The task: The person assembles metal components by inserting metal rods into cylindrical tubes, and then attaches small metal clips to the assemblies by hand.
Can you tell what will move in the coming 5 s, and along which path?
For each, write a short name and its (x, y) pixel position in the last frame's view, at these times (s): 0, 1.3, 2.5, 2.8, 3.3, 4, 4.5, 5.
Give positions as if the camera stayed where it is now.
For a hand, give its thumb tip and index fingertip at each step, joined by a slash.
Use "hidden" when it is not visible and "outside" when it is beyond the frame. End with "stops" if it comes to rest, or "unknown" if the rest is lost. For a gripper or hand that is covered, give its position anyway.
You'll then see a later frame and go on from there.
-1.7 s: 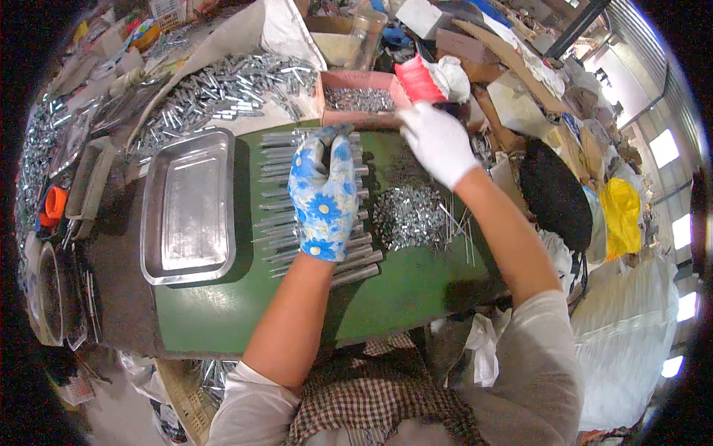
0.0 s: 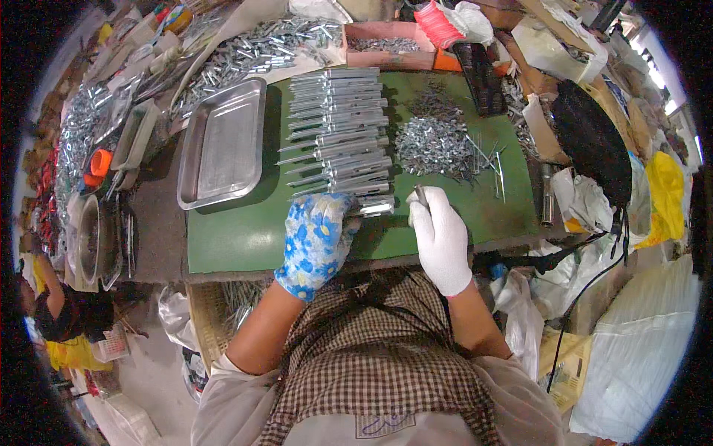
silver tube and rod assembly: (365, 207) (435, 239) (454, 197) (507, 188) (483, 179) (422, 193) (367, 225) (375, 219)
short dark metal punch tool: (422, 197) (475, 259) (548, 227) (563, 220) (532, 220) (459, 171) hidden hidden
left hand: (346, 225)/(350, 200) (383, 256)/(368, 198) (396, 221)/(403, 199) (381, 215)/(393, 195) (379, 202)/(390, 182) (405, 202)/(412, 186) (363, 242)/(368, 216) (368, 232)/(369, 215)
right hand: (416, 202)/(417, 198) (436, 258)/(444, 234) (465, 193)/(466, 176) (499, 183)/(504, 158) (472, 183)/(477, 163) (439, 172)/(424, 171) (392, 275)/(387, 274) (382, 245)/(385, 239)

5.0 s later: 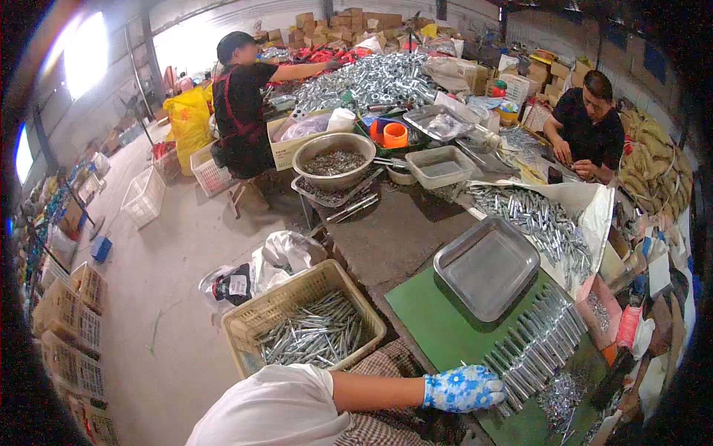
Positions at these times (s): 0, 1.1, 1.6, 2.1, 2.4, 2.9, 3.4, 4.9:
silver tube and rod assembly: (497, 401) (502, 403) (477, 390) (493, 413) (490, 413) (493, 413) (492, 411) (500, 429)
short dark metal punch tool: hidden hidden hidden (514, 428) (511, 431) (516, 438) (530, 394) (518, 440)
left hand: (483, 403)/(496, 395) (488, 403)/(496, 398) (467, 391)/(479, 384) (484, 413)/(496, 405) (477, 412)/(507, 405) (476, 415)/(498, 402) (477, 407)/(490, 405) (491, 428)/(508, 423)
right hand: (456, 411)/(460, 410) (478, 418)/(488, 416) outside (510, 425)/(504, 418) (506, 426)/(500, 425) (507, 428)/(511, 422) (528, 400)/(531, 395) (513, 437)/(518, 435)

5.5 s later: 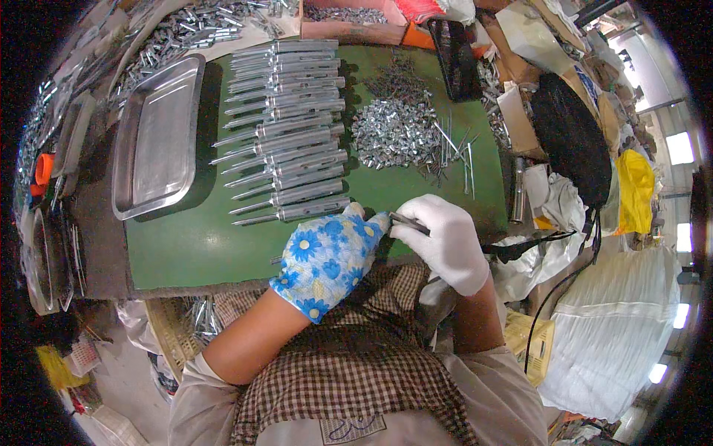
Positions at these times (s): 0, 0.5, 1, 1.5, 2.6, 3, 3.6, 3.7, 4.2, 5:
silver tube and rod assembly: (373, 231) (386, 225) stops
short dark metal punch tool: (410, 223) (418, 158) (429, 169) (408, 205) (408, 202) (396, 137) (403, 169) (413, 175) (416, 199) (424, 227)
right hand: (397, 229)/(402, 216) (410, 163)/(413, 149) (415, 171)/(418, 159) (397, 213)/(396, 187) (397, 203)/(399, 197) (393, 141)/(391, 127) (398, 186)/(395, 175) (409, 182)/(409, 171) (409, 202)/(412, 193) (402, 230)/(408, 213)

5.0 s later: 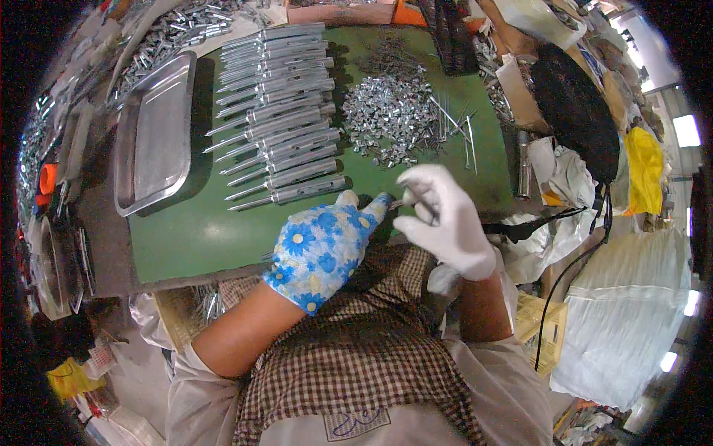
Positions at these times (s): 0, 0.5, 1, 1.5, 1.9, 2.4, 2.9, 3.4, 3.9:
silver tube and rod assembly: (389, 206) (383, 212) (371, 207) hidden hidden hidden hidden hidden hidden
silver tube and rod assembly: (291, 194) (291, 194) (291, 194) (291, 194) (324, 193) (356, 224) (359, 222) (381, 207) (379, 207)
short dark metal punch tool: (424, 205) (425, 199) (453, 177) (435, 195) (443, 206) (406, 209) (407, 208) (433, 156) (414, 208)
left hand: (356, 232)/(378, 200) (354, 227)/(367, 203) (364, 226)/(357, 200) (249, 273)/(239, 240) (312, 207)/(314, 178) (334, 239)/(351, 206) (343, 239)/(357, 206) (351, 230)/(364, 205) (352, 226)/(365, 204)
right hand: (402, 209)/(407, 191) (450, 168)/(420, 202) (469, 160)/(445, 183) (431, 176)/(408, 167) (425, 195)/(408, 185) (388, 213)/(373, 212) (387, 212)/(389, 217) (426, 158)/(431, 150) (402, 205)/(404, 193)

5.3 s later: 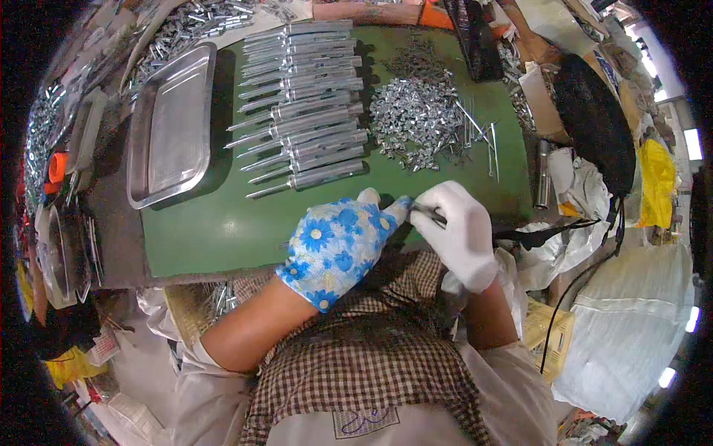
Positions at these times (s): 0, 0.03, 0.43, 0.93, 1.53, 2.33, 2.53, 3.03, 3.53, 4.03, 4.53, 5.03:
silver tube and rod assembly: (309, 178) (309, 178) (309, 178) (309, 178) (322, 175) (389, 214) (376, 219) (389, 224) (397, 218) (406, 216) (407, 211) (413, 213)
short dark metal punch tool: (429, 213) (429, 211) (465, 180) (465, 184) (446, 202) (426, 195) (415, 203) (430, 205) (432, 205) (444, 181) (447, 191) (459, 177)
left hand: (374, 237)/(391, 207) (374, 237)/(391, 207) (372, 222)/(390, 203) (382, 219)/(379, 204) (317, 207)/(318, 168) (357, 223)/(368, 189) (353, 232)/(364, 198) (365, 233)/(372, 208) (371, 231)/(388, 201) stops
right hand: (414, 214)/(423, 205) (415, 212)/(424, 204) (479, 160)/(457, 193) (485, 165)/(459, 197) (451, 174)/(420, 167) (410, 199)/(391, 197) (400, 207)/(390, 214) (414, 208)/(402, 213) (412, 214)/(413, 206) (425, 182)/(432, 165) (427, 189)/(434, 180) (440, 178)/(446, 168)

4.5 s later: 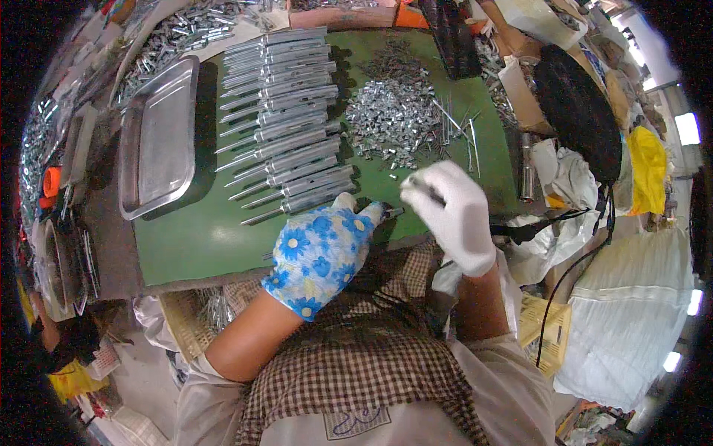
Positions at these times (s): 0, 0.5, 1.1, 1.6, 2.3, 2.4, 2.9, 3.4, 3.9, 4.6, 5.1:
silver tube and rod assembly: (301, 203) (301, 203) (301, 203) (301, 203) (301, 203) (301, 203) (301, 203) (301, 203) (315, 207) (361, 228) (371, 219)
short dark metal punch tool: (429, 193) (441, 179) (429, 192) (407, 216) (447, 186) (435, 200) (445, 179) (421, 193) (430, 210) (413, 212) (437, 174)
left hand: (359, 232)/(372, 210) (358, 235)/(371, 208) (357, 236)/(370, 209) (358, 237)/(374, 208) (356, 235)/(375, 211) (356, 234)/(373, 210) (371, 223)/(368, 208) (262, 289)/(254, 262) (306, 220)/(307, 193) (341, 245)/(358, 210) (344, 240)/(357, 210)
right hand: (409, 192)/(415, 183) (421, 180)/(427, 170) (413, 192)/(416, 183) (399, 218)/(402, 213) (467, 163)/(437, 195) (451, 173)/(426, 203) (462, 158)/(437, 192) (434, 158)/(402, 144) (420, 206)/(394, 201) (391, 209)/(392, 227) (417, 173)/(426, 166)

